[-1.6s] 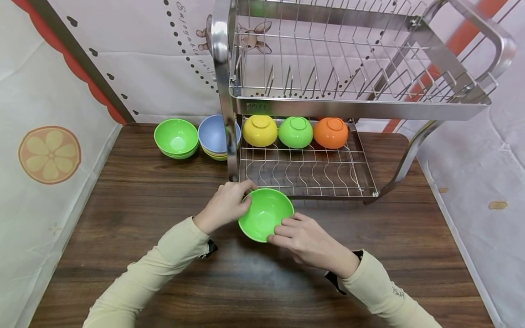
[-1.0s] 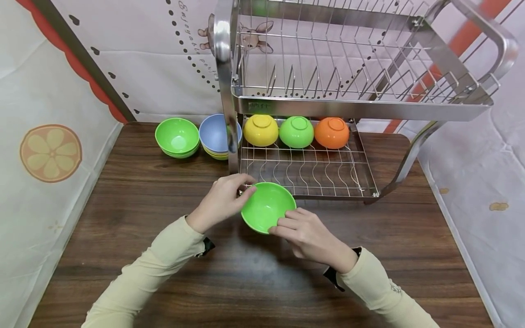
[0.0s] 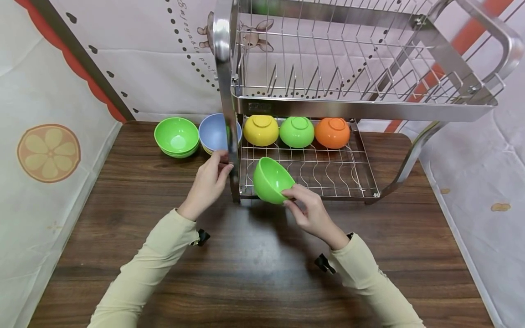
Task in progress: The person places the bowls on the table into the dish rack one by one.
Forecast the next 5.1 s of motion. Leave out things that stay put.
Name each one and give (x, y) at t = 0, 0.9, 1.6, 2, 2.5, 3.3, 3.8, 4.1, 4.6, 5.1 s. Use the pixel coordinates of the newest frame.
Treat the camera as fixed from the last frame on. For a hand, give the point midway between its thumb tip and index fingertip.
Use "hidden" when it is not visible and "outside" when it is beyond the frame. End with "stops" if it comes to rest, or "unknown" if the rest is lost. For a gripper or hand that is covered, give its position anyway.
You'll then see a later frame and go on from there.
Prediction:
green plastic bowl: (273, 180) (267, 163) (260, 166) (258, 166) stops
right hand: (279, 200) (275, 173) (268, 170) (264, 169) (264, 169) (257, 174) (256, 174) (264, 170) (339, 163) (412, 159)

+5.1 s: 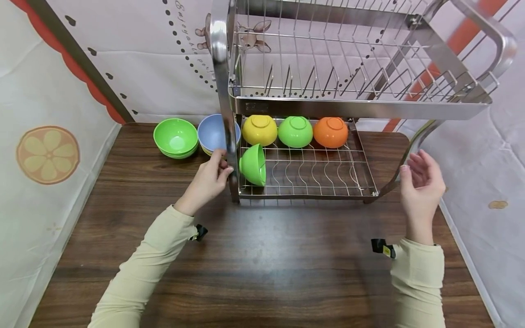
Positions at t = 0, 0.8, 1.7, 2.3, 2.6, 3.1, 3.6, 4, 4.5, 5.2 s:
left hand: (225, 162) (226, 162) (226, 163) (184, 132) (168, 124) (153, 128) (151, 135) (149, 138) (147, 135) (146, 131)

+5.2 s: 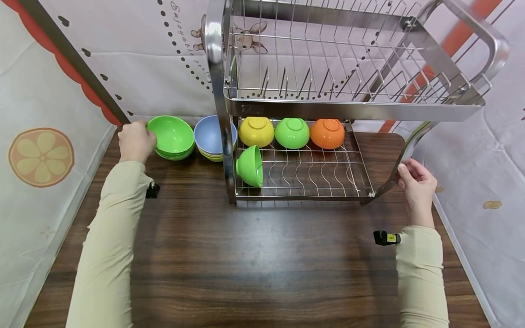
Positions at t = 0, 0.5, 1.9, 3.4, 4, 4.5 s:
green plastic bowl: (171, 135) (165, 142) (189, 198) (242, 219) (255, 218) (257, 218)
left hand: (141, 132) (135, 130) (167, 179) (226, 196) (239, 195) (242, 195)
right hand: (399, 161) (400, 162) (401, 162) (400, 163) (366, 168) (272, 235)

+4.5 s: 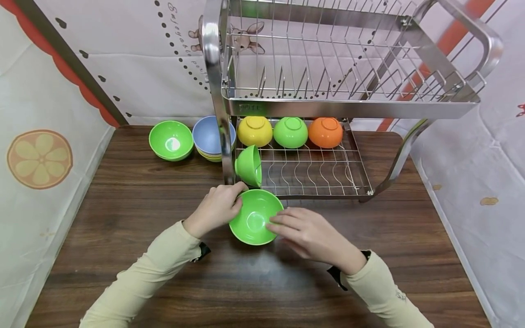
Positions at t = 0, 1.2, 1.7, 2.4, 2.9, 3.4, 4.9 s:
green plastic bowl: (256, 217) (259, 219) (263, 210) (272, 184) (273, 170) (273, 166) (264, 166)
left hand: (241, 195) (244, 196) (242, 184) (222, 164) stops
right hand: (271, 233) (265, 247) (271, 238) (278, 208) (279, 188) (278, 177) (262, 177)

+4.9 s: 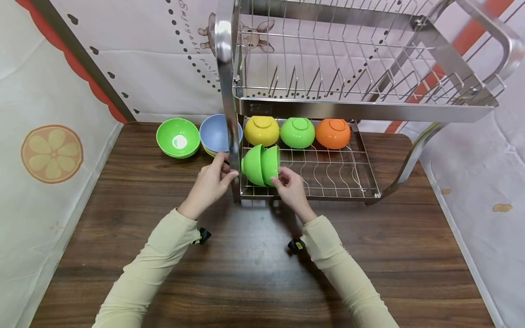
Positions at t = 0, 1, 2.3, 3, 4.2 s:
left hand: (231, 167) (231, 167) (231, 167) (231, 167) (167, 125)
right hand: (268, 177) (289, 174) (410, 166) (408, 168) (406, 171)

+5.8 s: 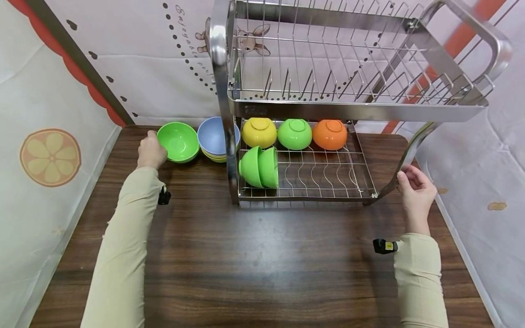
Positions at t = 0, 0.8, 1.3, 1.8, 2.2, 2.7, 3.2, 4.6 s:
green plastic bowl: (177, 142) (173, 137) (175, 149) (177, 164) (188, 182) (202, 200) (222, 217) (271, 215)
left hand: (151, 141) (144, 133) (145, 141) (149, 152) (162, 165) (178, 182) (201, 196) (250, 199)
right hand: (401, 170) (402, 170) (402, 169) (401, 169) (401, 169) (400, 169) (400, 169) (367, 170)

